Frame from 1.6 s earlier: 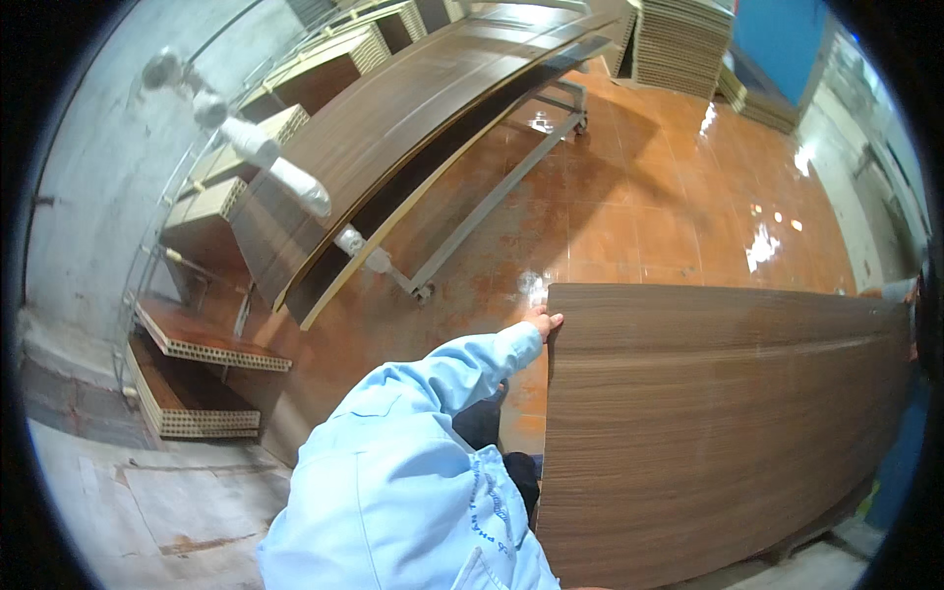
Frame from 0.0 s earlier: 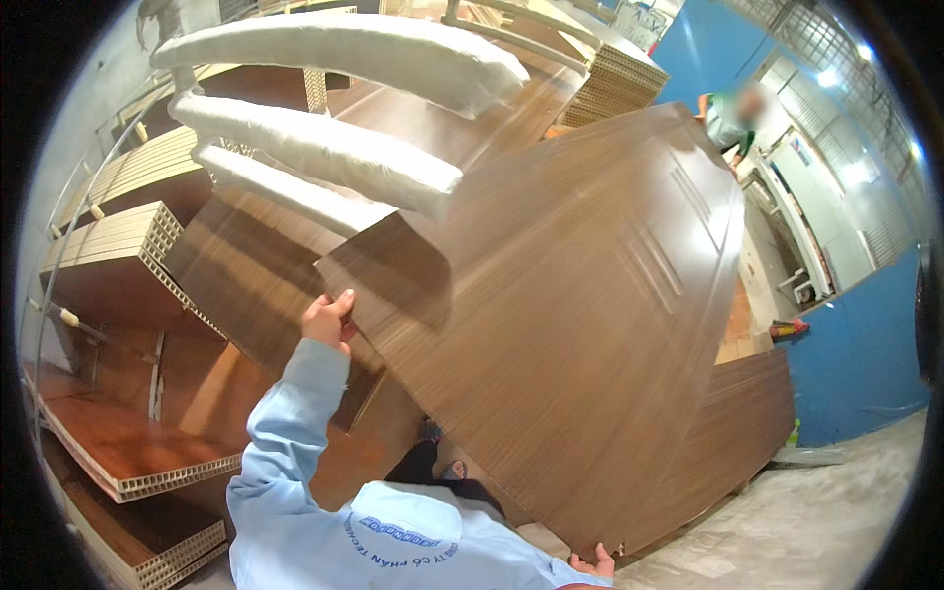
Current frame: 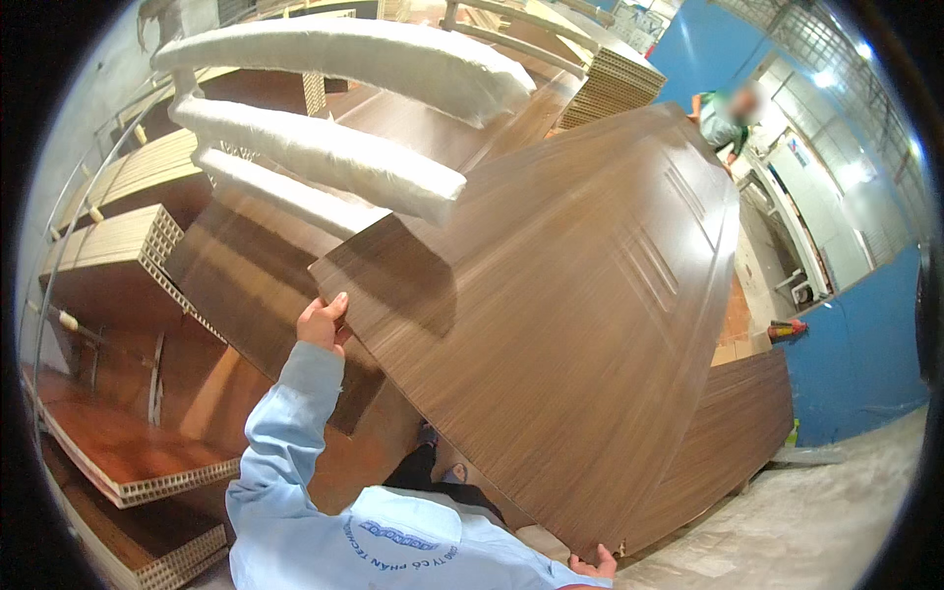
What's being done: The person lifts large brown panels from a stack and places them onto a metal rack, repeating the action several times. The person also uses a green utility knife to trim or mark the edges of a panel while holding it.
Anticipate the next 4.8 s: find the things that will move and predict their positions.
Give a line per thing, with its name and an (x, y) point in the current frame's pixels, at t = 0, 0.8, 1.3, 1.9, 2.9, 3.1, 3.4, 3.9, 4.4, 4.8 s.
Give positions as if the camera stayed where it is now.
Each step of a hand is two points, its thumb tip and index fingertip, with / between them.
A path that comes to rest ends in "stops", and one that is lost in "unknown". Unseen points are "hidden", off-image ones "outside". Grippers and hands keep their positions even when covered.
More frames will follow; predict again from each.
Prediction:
brown wood-grain door panel: (568, 302) (293, 261) (278, 242) (586, 105) stops
brown wood-grain door panel: (730, 428) (730, 428) (730, 428) (730, 428) (730, 428) (730, 428) (713, 439) stops
left hand: (345, 294)/(344, 291) (169, 240)/(174, 239) (148, 231)/(153, 234) (162, 228)/(158, 225) (470, 396)/(463, 398) (534, 385)/(524, 388) (584, 383)/(573, 389) (571, 383)/(566, 388) stops
right hand: (594, 547)/(583, 546) (409, 514)/(412, 494) (287, 443)/(294, 424) (303, 483)/(305, 467) (597, 561)/(586, 557) (606, 556)/(591, 554) (609, 551)/(602, 548) (602, 553)/(599, 549) stops

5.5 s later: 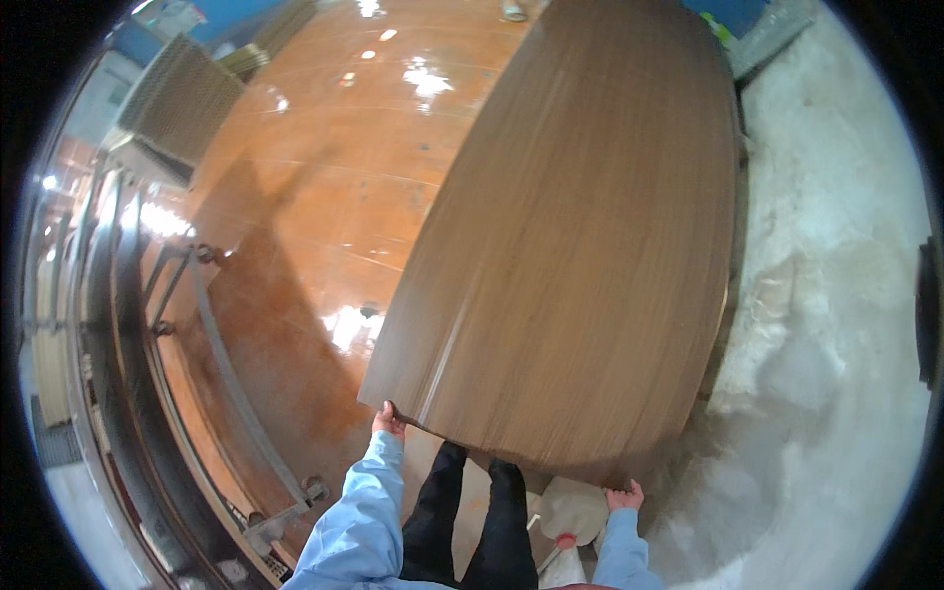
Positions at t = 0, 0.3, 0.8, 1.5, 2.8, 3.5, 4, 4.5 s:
brown wood-grain door panel: (590, 243) (552, 240) (370, 256) (184, 461) outside hidden hidden hidden
left hand: (382, 399)/(386, 404) (341, 418)/(342, 418) (225, 527)/(232, 528) (204, 568)/(207, 556) unknown
right hand: (631, 480)/(627, 475) (639, 494)/(632, 488) (647, 552)/(635, 536) outside outside unknown

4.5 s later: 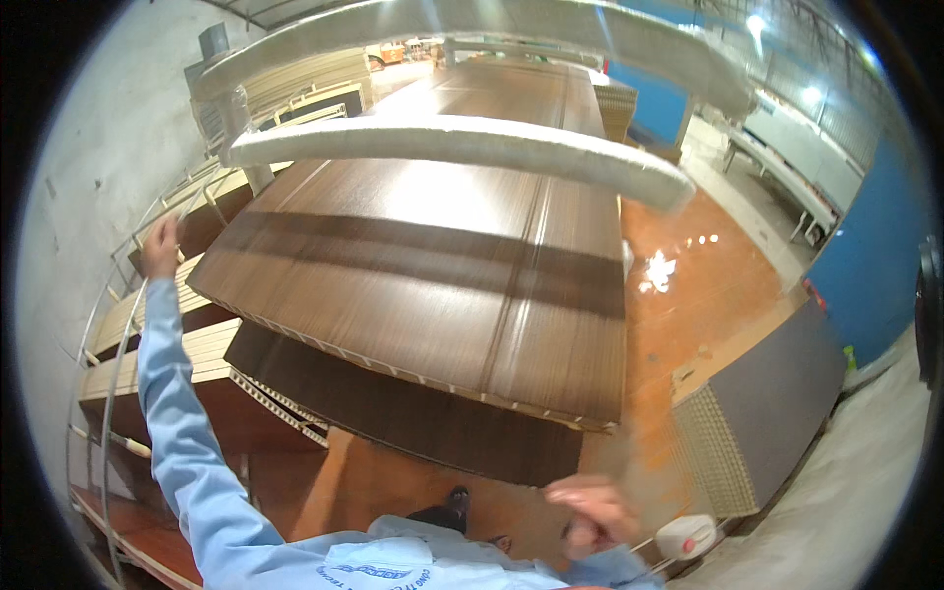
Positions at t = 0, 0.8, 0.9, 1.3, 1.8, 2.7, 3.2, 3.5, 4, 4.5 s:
brown wood-grain door panel: (406, 410) (403, 414) (414, 423) (414, 444) (423, 440) (606, 307) (604, 276) (632, 224) (663, 173) (647, 176)
brown wood-grain door panel: (457, 214) (467, 222) (477, 222) (516, 230) (500, 245) (651, 196) (610, 162) (636, 148) (697, 150) (669, 151)
wheeled metal rack with padded arms: (443, 221) (466, 221) (464, 219) (447, 225) (438, 230) (477, 211) (467, 198) (486, 196) (527, 171) (522, 183)
left hand: (170, 216)/(175, 214) (308, 115)/(310, 116) (300, 121)/(305, 119) (279, 119)/(283, 128) (281, 109)/(285, 120) (307, 90)/(310, 105) (355, 77)/(354, 96) (464, 73)/(454, 70) (562, 80)/(537, 81) (537, 79)/(515, 77)
right hand: (584, 509)/(572, 501) (548, 378)/(551, 367) (551, 383)/(556, 371) (561, 436)/(566, 418) (572, 421)/(583, 411) (613, 198)/(603, 199) (604, 183)/(600, 182) (624, 297)/(618, 303) (654, 455)/(650, 460) (639, 340)/(636, 343)

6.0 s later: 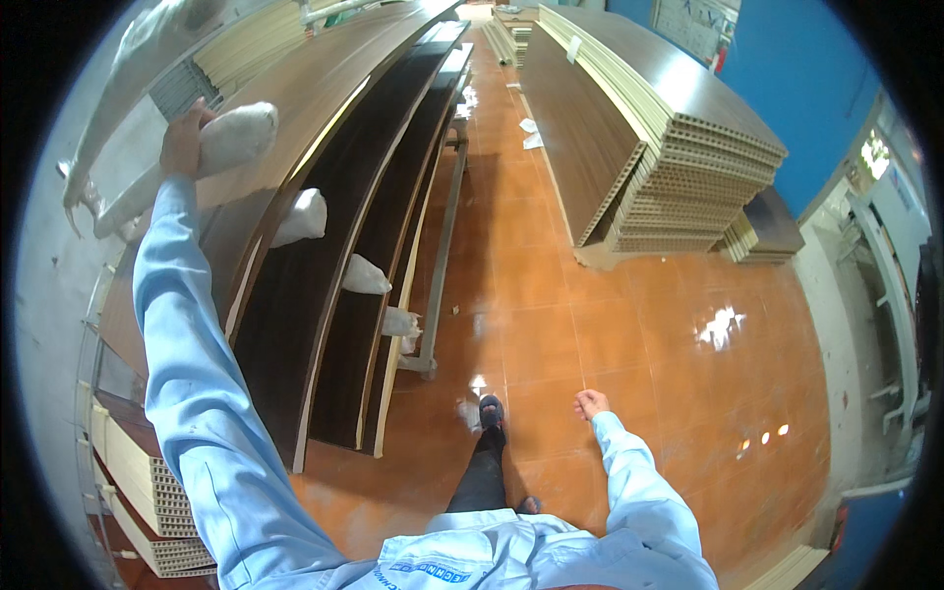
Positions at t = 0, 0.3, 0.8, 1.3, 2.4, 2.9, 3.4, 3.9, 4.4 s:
brown wood-grain door panel: (317, 251) (310, 238) (322, 203) (334, 186) (361, 143) (345, 136) (371, 115) (364, 106) (374, 78)
brown wood-grain door panel: (251, 177) (252, 174) (278, 128) (287, 122) (327, 92) (313, 92) (338, 81) (340, 79) (356, 58)
wheeled metal rack with padded arms: (310, 221) (305, 209) (313, 183) (320, 169) (353, 130) (342, 125) (364, 101) (359, 94) (367, 67)
left hand: (200, 105)/(212, 120) (201, 101)/(210, 116) (202, 100)/(210, 114) (222, 97)/(222, 116) (290, 59)/(285, 74) (285, 59)/(281, 74) (332, 43)/(324, 55) (330, 52)/(324, 60) (351, 64)/(347, 61)
right hand: (580, 394)/(577, 397) (601, 425)/(598, 429) (599, 422)/(595, 426) (599, 368)/(597, 371) (586, 329)/(586, 335) (574, 276)/(573, 279) (570, 253)/(569, 258) (536, 241)/(542, 248) (482, 175)/(482, 177)

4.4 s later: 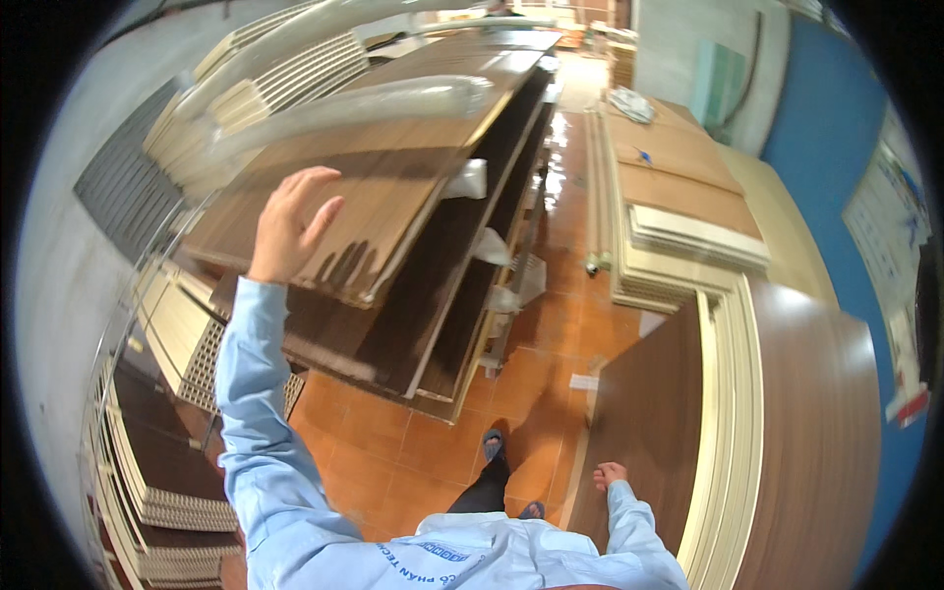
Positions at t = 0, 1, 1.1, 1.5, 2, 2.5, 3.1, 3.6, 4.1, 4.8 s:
brown wood-grain door panel: (413, 273) (454, 168) (455, 164) (488, 143) (492, 123) (496, 109) (508, 87) (524, 81) (532, 89) (537, 82)
brown wood-grain door panel: (376, 155) (473, 78) (476, 76) (492, 59) (506, 45) (508, 38) (487, 36) (485, 34) (500, 36) (497, 38)
wheeled metal rack with padded arms: (413, 199) (482, 137) (483, 135) (488, 114) (501, 87) (506, 74) (520, 66) (522, 63) (536, 64) (539, 64)
large corrugated cardboard sheet: hidden hidden hidden hidden (419, 34) (419, 34) (419, 34) (419, 34) (419, 34) (409, 56)
left hand: (336, 200)/(331, 175) (480, 155)/(475, 145) (482, 151)/(477, 142) (500, 123)/(497, 115) (517, 105)/(514, 97) (524, 91)/(523, 85) (425, 108)/(427, 109) (431, 78)/(434, 80) (434, 61)/(438, 72) (372, 78)/(370, 81)
right hand: (602, 466)/(599, 468) (612, 341)/(608, 343) (612, 335)/(608, 337) (589, 244)/(587, 250) (612, 252)/(609, 257) (581, 65)/(578, 66) (510, 74)/(510, 75) (502, 66)/(502, 68) (511, 67)/(515, 70) (506, 65)/(510, 65)

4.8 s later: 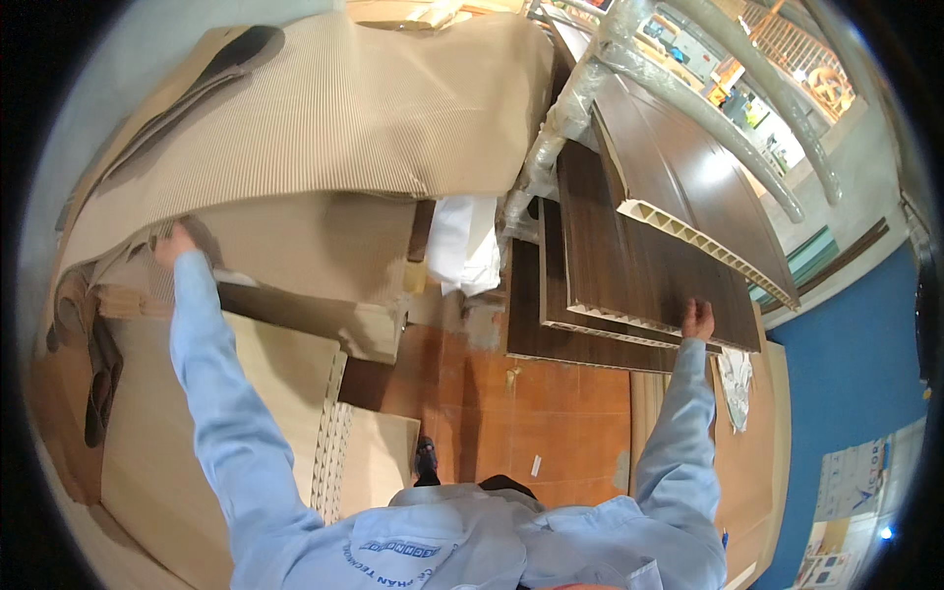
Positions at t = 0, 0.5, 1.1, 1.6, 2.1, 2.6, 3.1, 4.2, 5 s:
brown wood-grain door panel: (649, 265) (634, 129) stops
brown wood-grain door panel: (693, 184) (721, 176) stops
wheeled metal rack with padded arms: (649, 199) (629, 188) stops
large corrugated cardboard sheet: (317, 125) (358, 255) (316, 280) (187, 404) (233, 522) (257, 483) stops
left hand: (179, 223)/(175, 232) (243, 346)/(220, 347) (79, 456)/(73, 446) outside outside outside outside (532, 408)/(529, 400) (537, 330)/(531, 331)
right hand: (683, 300)/(686, 300) (473, 276)/(495, 226) (344, 475)/(328, 452) (111, 505)/(107, 491) outside (470, 565)/(475, 541) (499, 579)/(479, 570) (614, 478)/(609, 485) (633, 369)/(629, 371)

